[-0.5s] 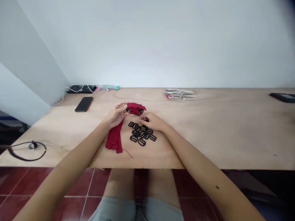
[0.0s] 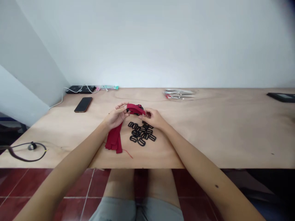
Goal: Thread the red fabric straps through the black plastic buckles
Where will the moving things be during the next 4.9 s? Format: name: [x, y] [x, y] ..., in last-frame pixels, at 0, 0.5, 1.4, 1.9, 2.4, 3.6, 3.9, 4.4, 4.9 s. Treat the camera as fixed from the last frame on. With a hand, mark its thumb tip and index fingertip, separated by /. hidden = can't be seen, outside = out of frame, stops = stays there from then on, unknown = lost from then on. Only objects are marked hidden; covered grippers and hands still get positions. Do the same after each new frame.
red fabric strap: [136, 108] [138, 108] [141, 116] [144, 110] [140, 107] [119, 118] hidden hidden hidden
black plastic slider buckle: [128, 110] [127, 110] [134, 115] [129, 117] hidden hidden hidden hidden hidden
left hand: [128, 107]/[128, 103] [128, 106]/[127, 103] [137, 113]/[136, 112] [136, 116]/[136, 111] unknown
right hand: [138, 117]/[144, 117] [140, 115]/[144, 116] [139, 118]/[144, 120] [154, 110]/[154, 108] [148, 108]/[147, 110] [139, 106]/[138, 106] [140, 107]/[139, 105] [140, 110]/[140, 106] [137, 108]/[138, 105]

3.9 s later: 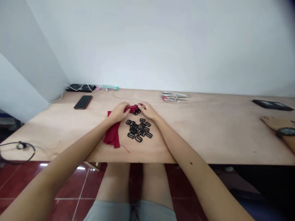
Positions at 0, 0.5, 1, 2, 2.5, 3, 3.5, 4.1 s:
left hand: [129, 111]/[131, 110] [130, 109]/[133, 109] [130, 107]/[132, 106] [132, 108]/[133, 108] [134, 110]/[133, 111] [136, 113]/[133, 107] [134, 110]/[133, 106] [132, 109]/[133, 106]

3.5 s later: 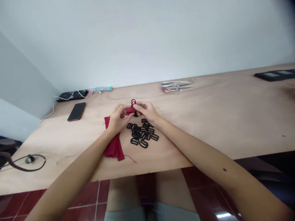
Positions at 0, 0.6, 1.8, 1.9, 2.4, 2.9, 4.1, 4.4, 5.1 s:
red fabric strap: [131, 108] [131, 107] [139, 102] [140, 101] [135, 103] [136, 103] [134, 104] [135, 104] [131, 110]
black plastic slider buckle: hidden hidden hidden hidden hidden hidden [131, 107] [129, 108] [126, 111]
left hand: [133, 113]/[131, 108] [131, 112]/[131, 108] [132, 113]/[133, 114] [133, 113]/[134, 113] [134, 115]/[133, 111] [133, 114]/[133, 112] [132, 114]/[131, 110] [130, 112]/[130, 110] [126, 111]/[130, 112]
right hand: [133, 106]/[132, 108] [131, 109]/[131, 110] [138, 100]/[135, 105] [137, 100]/[135, 105] [133, 106]/[129, 107] [133, 105]/[131, 110] [131, 108]/[134, 113] [132, 107]/[136, 110] [132, 113]/[131, 107]

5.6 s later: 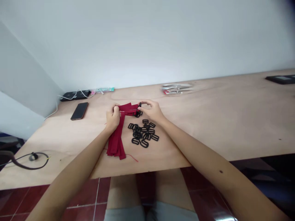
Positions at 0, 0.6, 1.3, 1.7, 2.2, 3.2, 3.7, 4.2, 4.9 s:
red fabric strap: [128, 108] [128, 106] [136, 105] [138, 106] [145, 103] [136, 111] [119, 123] hidden hidden
black plastic slider buckle: [123, 111] [117, 111] [129, 111] [130, 111] [126, 108] hidden hidden hidden hidden
left hand: [117, 106]/[121, 109] [117, 104]/[118, 108] [130, 108]/[130, 107] [130, 108]/[130, 105] [126, 104]/[126, 103] [137, 113]/[137, 113] [117, 126]/[117, 122] [120, 121]/[122, 121] [132, 123]/[136, 120]
right hand: [138, 108]/[138, 104] [136, 109]/[135, 116] [140, 105]/[142, 106] [139, 108]/[139, 105] [142, 104]/[142, 103] [135, 107]/[135, 111] [127, 130]/[126, 128] [135, 110]/[135, 111] [138, 109]/[139, 106]

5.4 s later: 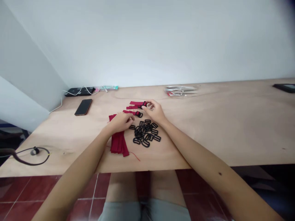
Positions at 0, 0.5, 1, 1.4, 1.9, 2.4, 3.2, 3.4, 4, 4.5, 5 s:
red fabric strap: [136, 104] [134, 108] [135, 108] [136, 107] [137, 108] [138, 109] [138, 110] [139, 108] [146, 108] [136, 103] [132, 108]
black plastic slider buckle: [144, 104] [140, 107] [138, 107] [139, 107] [138, 108] [136, 110] [133, 112] [134, 110] [132, 112] [124, 108] [125, 107]
black plastic loop buckle: hidden hidden hidden hidden hidden hidden hidden hidden hidden [153, 97] [144, 119]
left hand: [132, 120]/[136, 121] [133, 113]/[135, 109] [137, 113]/[136, 113] [137, 113]/[136, 113] [137, 113]/[137, 113] [136, 113]/[136, 115] [138, 114]/[138, 109] [138, 112]/[136, 108] [137, 114]/[137, 109] [131, 108]/[128, 105] [125, 102]/[126, 103]
right hand: [142, 107]/[144, 103] [138, 111]/[139, 105] [137, 114]/[137, 109] [139, 110]/[139, 107] [139, 110]/[137, 109] [137, 115]/[134, 111] [138, 113]/[137, 110] [141, 110]/[142, 108] [138, 111]/[139, 107] [151, 101]/[152, 97] [145, 124]/[140, 119]

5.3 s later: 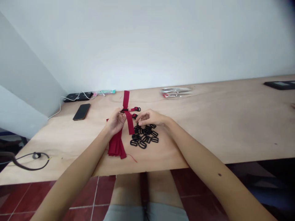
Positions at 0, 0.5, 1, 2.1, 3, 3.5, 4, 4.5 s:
red fabric strap: [127, 113] [139, 115] [143, 111] [134, 115] [120, 120] [115, 117] [115, 116] [116, 114]
black plastic slider buckle: [124, 110] [136, 118] hidden hidden hidden hidden hidden hidden
left hand: [124, 106]/[127, 108] [139, 118]/[139, 118] [140, 120]/[140, 121] [134, 112]/[133, 114] [124, 128]/[124, 125] [119, 126]/[119, 125] [129, 117]/[133, 115] [134, 116]/[138, 115]
right hand: [139, 125]/[136, 122] [141, 109]/[141, 108] [142, 105]/[141, 106] [141, 109]/[142, 117] [143, 119]/[144, 124] [134, 125]/[131, 125] [137, 122]/[134, 124] [139, 118]/[138, 114]

